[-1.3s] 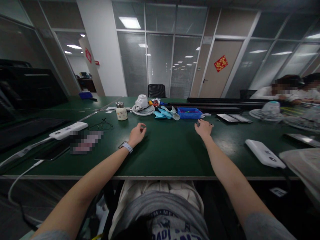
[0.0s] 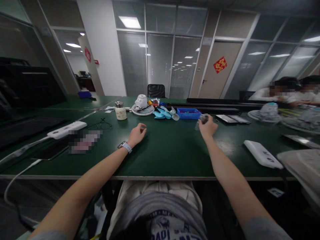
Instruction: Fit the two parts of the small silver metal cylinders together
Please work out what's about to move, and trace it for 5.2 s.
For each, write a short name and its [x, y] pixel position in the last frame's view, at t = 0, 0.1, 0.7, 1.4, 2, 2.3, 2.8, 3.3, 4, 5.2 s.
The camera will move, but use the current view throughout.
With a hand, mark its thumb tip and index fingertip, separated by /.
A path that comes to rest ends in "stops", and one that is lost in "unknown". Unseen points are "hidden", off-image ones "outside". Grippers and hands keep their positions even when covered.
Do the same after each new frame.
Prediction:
small silver metal cylinder: [204, 119] [184, 121] [159, 135] [160, 133] [161, 134] stops
left hand: [146, 129]/[146, 127] [146, 129]/[146, 127] [158, 132]/[158, 130] [149, 131]/[147, 127] stops
right hand: [199, 121]/[205, 116] [180, 123]/[184, 117] [157, 139]/[157, 128] [158, 139]/[160, 126] [157, 137]/[160, 134] [163, 130]/[162, 131] [160, 133]/[160, 131] [162, 133]/[162, 128] stops

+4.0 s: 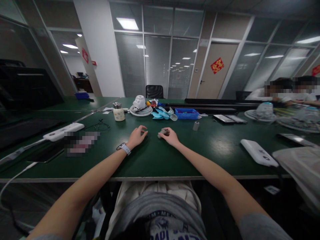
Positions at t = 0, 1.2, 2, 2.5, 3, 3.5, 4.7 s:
small silver metal cylinder: [162, 133] [161, 133] [160, 132] [161, 133] [161, 134] [162, 134] [205, 127]
right hand: [159, 134]/[162, 130] [160, 132]/[161, 128] [159, 136]/[159, 128] [158, 138]/[160, 131] [158, 138]/[161, 132] [158, 137]/[160, 132] [202, 126]/[212, 122]

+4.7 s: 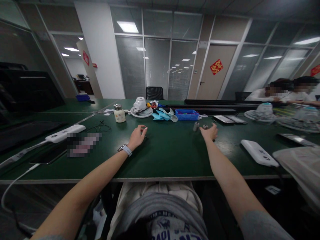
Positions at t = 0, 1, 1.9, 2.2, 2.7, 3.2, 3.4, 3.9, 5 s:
small silver metal cylinder: [196, 127] [196, 127] [196, 127] [196, 127] [196, 127] [189, 126] [175, 129] [157, 134] [159, 135]
left hand: [147, 129]/[145, 127] [145, 128]/[145, 127] [146, 128]/[145, 127] [146, 129]/[145, 128] [146, 129]/[145, 128] [146, 129]/[145, 128] [147, 129]/[146, 127] [155, 134]/[158, 132] [156, 134]/[154, 131]
right hand: [202, 127]/[212, 123] [156, 137]/[155, 130] [201, 127]/[203, 124] [201, 128]/[203, 124] [192, 129]/[193, 126] [187, 130]/[186, 128] [173, 132]/[171, 131] [157, 140]/[153, 140] [157, 141]/[154, 141]

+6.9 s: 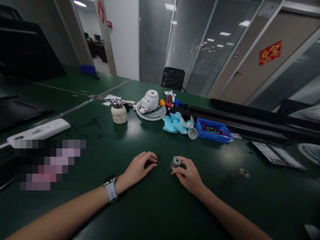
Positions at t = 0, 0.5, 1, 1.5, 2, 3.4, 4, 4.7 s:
small silver metal cylinder: [175, 163] [174, 159] [177, 161] [176, 161] [177, 162] [177, 161] [182, 156] [217, 152]
left hand: [155, 165]/[158, 161] [153, 166]/[155, 163] [156, 167]/[157, 161] [161, 167]/[160, 159] [160, 167]/[160, 160] [157, 150]/[158, 152] stops
right hand: [178, 171]/[173, 173] [176, 166]/[170, 168] [176, 170]/[173, 172] [177, 171]/[173, 173] [177, 172]/[173, 174] [173, 167]/[177, 158] [180, 160]/[182, 154] [198, 155]/[201, 147]

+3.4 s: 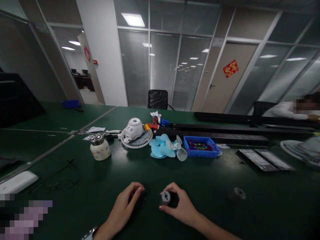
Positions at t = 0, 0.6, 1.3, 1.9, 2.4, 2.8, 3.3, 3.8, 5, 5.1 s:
small silver metal cylinder: [237, 196] [237, 196] [237, 196] [237, 196] hidden hidden hidden [239, 197] [161, 205] [162, 205]
small silver metal cylinder: [166, 198] [171, 189] [207, 174] stops
left hand: [141, 190]/[144, 190] [141, 189]/[145, 190] [140, 188]/[144, 189] [140, 187]/[142, 189] [140, 188]/[142, 188] [140, 189]/[142, 189] [140, 189]/[142, 189] [140, 190]/[142, 189] [164, 209]/[165, 205] [164, 207]/[165, 204]
right hand: [161, 208]/[165, 193] [169, 195]/[171, 187] [187, 185]/[188, 174] [142, 201]/[142, 194] [206, 166]/[204, 165] [211, 168]/[209, 168] [215, 176]/[217, 167] [231, 197]/[234, 189] [157, 215]/[157, 207] [157, 214]/[157, 208]

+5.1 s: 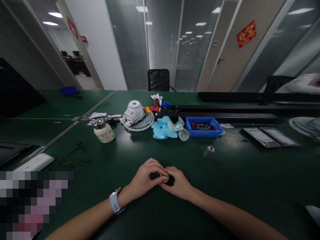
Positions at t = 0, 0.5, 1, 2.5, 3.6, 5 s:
small silver metal cylinder: [165, 177] [163, 175] [163, 175] [221, 163] [220, 164] hidden
left hand: [167, 179]/[168, 176] [149, 177]/[151, 173] [150, 179]/[151, 169] [142, 166]/[145, 165] stops
right hand: [161, 185]/[161, 180] [160, 185]/[157, 172] [160, 185]/[157, 172] [217, 166]/[223, 158] [148, 179]/[147, 174] [212, 156]/[212, 146]

